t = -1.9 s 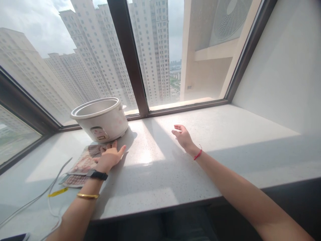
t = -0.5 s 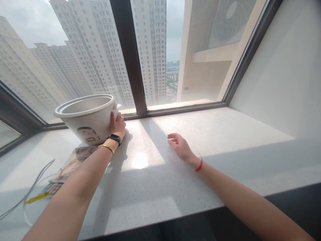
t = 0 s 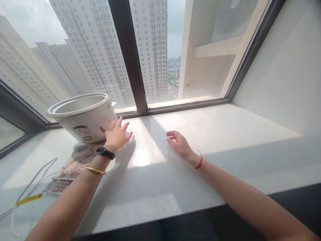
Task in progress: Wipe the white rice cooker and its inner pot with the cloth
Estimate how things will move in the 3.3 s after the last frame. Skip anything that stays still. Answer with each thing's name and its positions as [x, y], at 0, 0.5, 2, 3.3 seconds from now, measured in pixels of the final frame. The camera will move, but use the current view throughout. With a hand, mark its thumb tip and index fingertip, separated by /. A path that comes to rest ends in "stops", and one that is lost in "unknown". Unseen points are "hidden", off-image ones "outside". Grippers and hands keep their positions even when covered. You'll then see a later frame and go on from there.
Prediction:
left hand: [130, 132]/[127, 125] [117, 143]/[103, 146] [119, 139]/[119, 136] [126, 143]/[127, 140]
right hand: [168, 138]/[167, 135] [171, 134]/[170, 131] [183, 125]/[181, 132] [173, 133]/[175, 136]

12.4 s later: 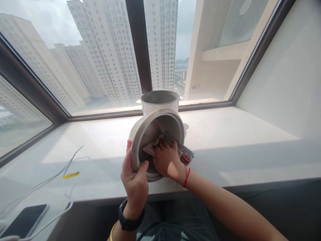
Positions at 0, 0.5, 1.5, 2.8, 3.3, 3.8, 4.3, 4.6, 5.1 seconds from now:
metal inner pot: [156, 141] [152, 139] [149, 147] [154, 142] [149, 145] [152, 143] [153, 144] [152, 144] [154, 139]
pink patterned cloth: [170, 145] [147, 160] [162, 158] [163, 152] [166, 152] [163, 155] [167, 154] [174, 146] [167, 151]
left hand: [146, 159]/[133, 146] [141, 155]/[124, 140] [138, 138]/[140, 119] [137, 164]/[135, 164] [131, 136]/[127, 137] [139, 166]/[135, 165] [131, 155]/[122, 141] [135, 134]/[133, 119] [151, 167]/[123, 159]
right hand: [152, 155]/[154, 148] [141, 165]/[142, 161] [147, 196]/[154, 167] [155, 180]/[155, 160] [170, 176]/[162, 162] [163, 177]/[156, 164] [170, 169]/[162, 162] [169, 160]/[165, 157] [164, 170]/[158, 162]

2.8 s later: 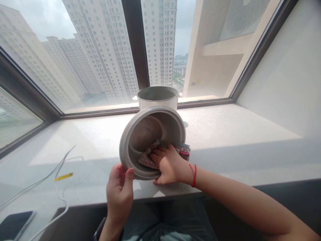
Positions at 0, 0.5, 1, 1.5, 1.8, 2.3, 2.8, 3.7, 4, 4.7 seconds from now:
metal inner pot: [151, 141] [146, 145] [149, 143] [150, 144] [148, 144] [151, 139] [151, 143] [149, 146] [154, 145] [153, 147]
pink patterned cloth: [160, 152] [164, 152] [160, 155] [164, 153] [172, 145] [164, 151] [163, 153] [160, 162] [158, 166] [149, 131]
left hand: [132, 166]/[129, 167] [124, 137]/[120, 137] [134, 170]/[130, 167] [125, 157]/[116, 142] [129, 134]/[128, 117] [147, 169]/[118, 161] [130, 156]/[108, 142] [131, 134]/[128, 115] [133, 140]/[118, 120] [131, 151]/[116, 135]
right hand: [152, 182]/[152, 160] [167, 178]/[159, 163] [161, 178]/[153, 165] [168, 170]/[160, 162] [167, 160]/[163, 157] [162, 171]/[156, 163] [168, 175]/[157, 162] unknown

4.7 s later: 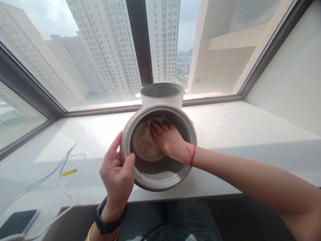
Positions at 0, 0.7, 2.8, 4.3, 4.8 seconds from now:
metal inner pot: [158, 147] [162, 149] [161, 148] [165, 159] [140, 148]
pink patterned cloth: [153, 130] [162, 157] hidden [202, 120] [178, 148]
left hand: [135, 151]/[119, 134] [136, 155]/[118, 141] [146, 156]/[133, 137] [136, 170]/[133, 175] [147, 159]/[140, 152]
right hand: [156, 136]/[149, 126] [171, 169]/[165, 168] unknown

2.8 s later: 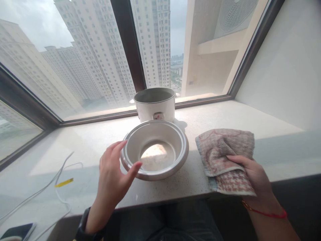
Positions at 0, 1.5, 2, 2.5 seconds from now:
metal inner pot: [155, 151] [155, 160] [132, 151] hidden
pink patterned cloth: hidden [186, 121] [165, 149] [155, 147]
left hand: [141, 159]/[128, 142] [128, 171]/[125, 176] [138, 161]/[132, 155] unknown

